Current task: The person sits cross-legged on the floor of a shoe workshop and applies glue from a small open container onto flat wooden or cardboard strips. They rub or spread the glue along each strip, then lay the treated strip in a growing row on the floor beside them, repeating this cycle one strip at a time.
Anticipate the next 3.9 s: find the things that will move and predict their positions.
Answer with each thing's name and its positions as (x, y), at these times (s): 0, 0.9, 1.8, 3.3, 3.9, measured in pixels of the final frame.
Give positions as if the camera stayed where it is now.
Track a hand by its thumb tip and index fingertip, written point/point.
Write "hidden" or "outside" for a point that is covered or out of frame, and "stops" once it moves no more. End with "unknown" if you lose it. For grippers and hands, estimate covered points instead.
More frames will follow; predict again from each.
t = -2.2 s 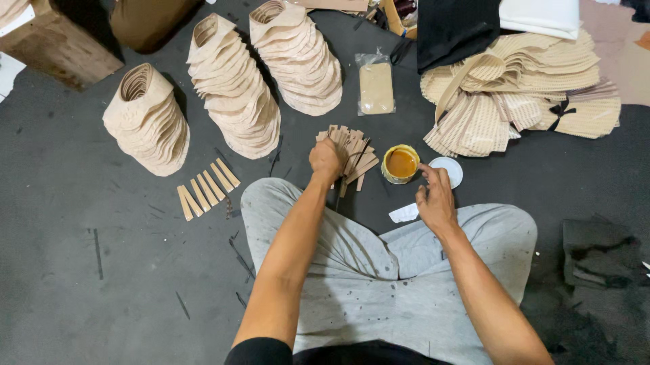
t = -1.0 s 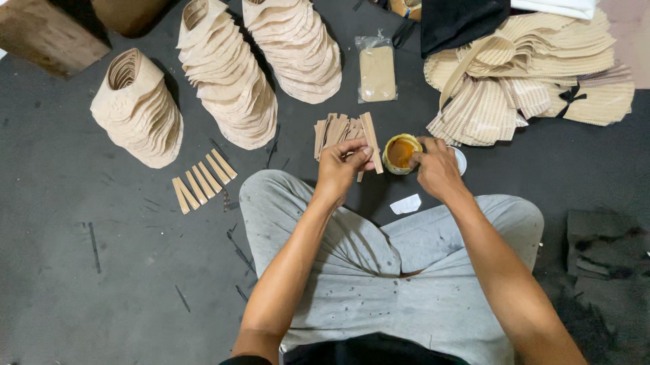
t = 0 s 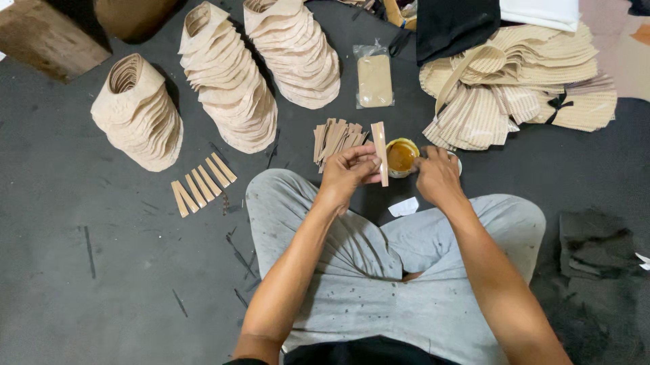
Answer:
flat tan strip: (381, 154) (397, 168) (371, 144) (377, 169) (377, 162)
left hand: (376, 161)/(378, 149) (393, 174)/(394, 150) (368, 151)/(367, 143) (372, 177)/(374, 167) (372, 169)/(374, 156)
right hand: (424, 172)/(415, 167) (419, 167)/(403, 141) (418, 181)/(418, 155) (419, 175)/(402, 162) (422, 174)/(412, 168)

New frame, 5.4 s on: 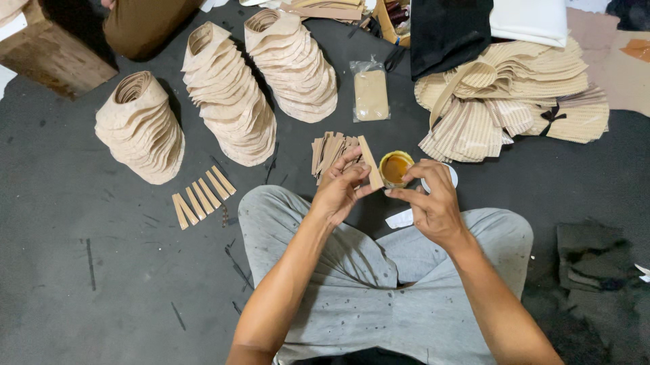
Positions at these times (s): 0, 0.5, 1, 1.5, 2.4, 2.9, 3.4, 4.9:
flat tan strip: (370, 162) (193, 178) (170, 220) stops
flat tan strip: hidden hidden hidden hidden hidden (362, 154) (374, 161) (380, 164)
left hand: (364, 166)/(363, 146) (196, 182)/(191, 182) (165, 221)/(165, 218) (175, 200)/(167, 188) (357, 170)/(356, 166) (361, 153)/(361, 149) (369, 166)/(371, 159) (373, 170)/(373, 148)
right hand: (415, 196)/(391, 187) (433, 188)/(421, 162) (432, 185)/(424, 161) (428, 186)/(422, 160) (422, 189)/(417, 165) (415, 189)/(402, 166) (415, 185)/(399, 173) (414, 196)/(395, 183)

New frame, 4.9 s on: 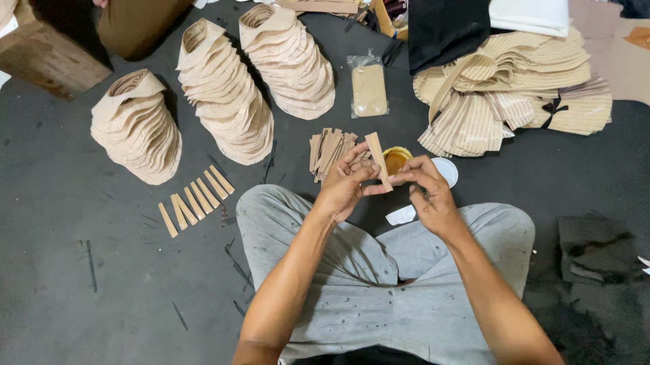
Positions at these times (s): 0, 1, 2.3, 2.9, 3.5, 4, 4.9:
flat tan strip: (379, 161) (393, 177) (376, 157) (223, 154) (153, 225) (160, 228) (160, 228)
left hand: (372, 167)/(371, 144) (389, 183)/(390, 167) (368, 165)/(368, 140) (224, 164)/(217, 150) (163, 223)/(158, 226) (148, 215)/(131, 206) (358, 174)/(361, 165)
right hand: (414, 193)/(394, 180) (399, 166)/(412, 125) (416, 191)/(389, 176) (429, 185)/(411, 164) (417, 178)/(406, 156) (426, 175)/(415, 152) (414, 184)/(399, 163)

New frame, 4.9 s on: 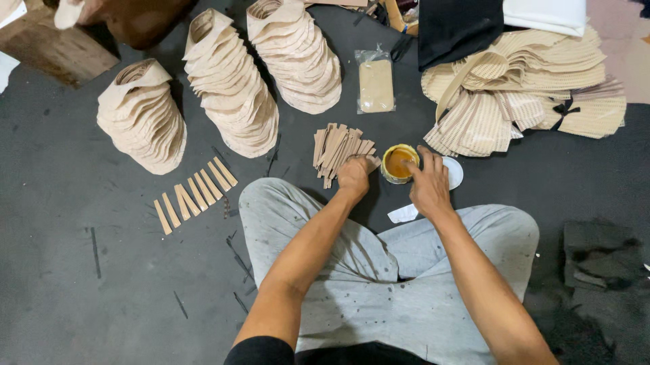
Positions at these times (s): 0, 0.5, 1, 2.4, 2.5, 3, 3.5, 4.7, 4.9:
flat tan strip: hidden hidden hidden (378, 151) (383, 156) (387, 168) (397, 172) (405, 166) (395, 183)
left hand: (362, 171)/(365, 162) (358, 164)/(359, 159) (360, 162)/(358, 153) (375, 149)/(374, 143) (378, 157)/(379, 148) (384, 174)/(383, 151) (393, 176)/(394, 149) (384, 175)/(379, 149) (388, 190)/(390, 169)
right hand: (418, 183)/(404, 161) (416, 182)/(402, 168) (422, 182)/(410, 164) (422, 187)/(414, 171) (422, 188)/(413, 171) (424, 177)/(409, 160) (419, 170)/(401, 146) (411, 163)/(432, 125) (405, 173)/(419, 129)

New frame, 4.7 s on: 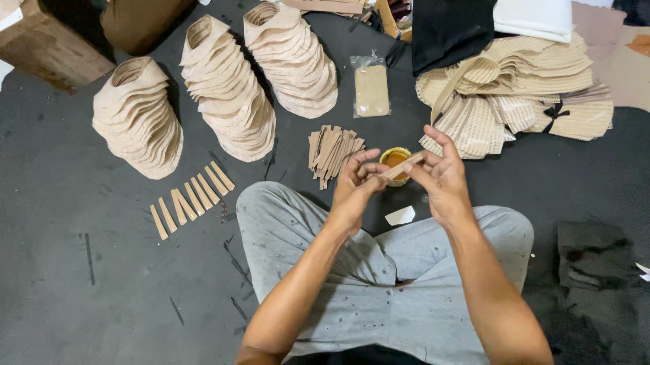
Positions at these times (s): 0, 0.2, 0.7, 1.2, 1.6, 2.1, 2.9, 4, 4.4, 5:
flat tan strip: (402, 167) (393, 184) (375, 181) (376, 179) (383, 181) (373, 171) (178, 190) (150, 227) stops
left hand: (382, 177)/(376, 152) (385, 192)/(386, 171) (372, 193)/(372, 176) (375, 192)/(371, 164) (382, 194)/(380, 163) (372, 181)/(368, 154) (182, 197)/(173, 189) (209, 162)/(204, 150) (365, 150)/(361, 153) (360, 163)/(358, 163)
right hand: (408, 165)/(427, 127) (402, 175)/(414, 131) (414, 184)/(401, 169) (412, 178)/(395, 165) (406, 176)/(384, 155) (414, 198)/(390, 186) (436, 191)/(422, 167) (428, 189)/(421, 163) (426, 193)/(420, 166) (419, 192)/(409, 167)

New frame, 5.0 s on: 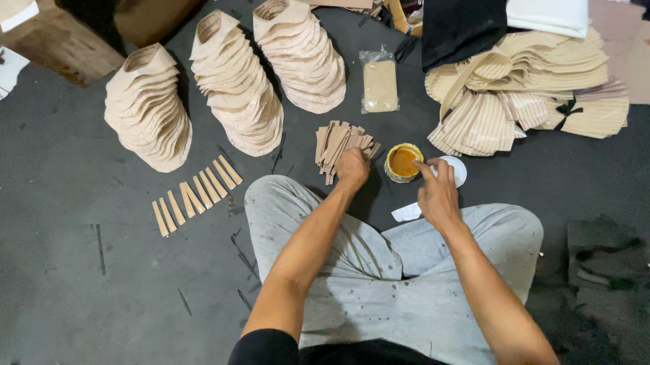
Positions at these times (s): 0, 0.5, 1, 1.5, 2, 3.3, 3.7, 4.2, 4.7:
flat tan strip: (374, 151) (375, 162) (377, 172) (389, 176) (377, 164) (386, 184) (377, 181) (386, 183) (384, 176)
left hand: (367, 159)/(365, 159) (375, 166)/(374, 156) (374, 178)/(372, 158) (386, 180)/(385, 155) (371, 167)/(371, 147) (379, 192)/(381, 174) (371, 188)/(370, 168) (382, 188)/(380, 163) (377, 180)/(376, 155)
right hand: (426, 188)/(416, 164) (420, 175)/(408, 167) (421, 175)/(409, 170) (416, 172)/(391, 147) (416, 191)/(391, 176) (415, 162)/(414, 138) (417, 179)/(407, 169) (414, 177)/(397, 155) (415, 190)/(391, 174)

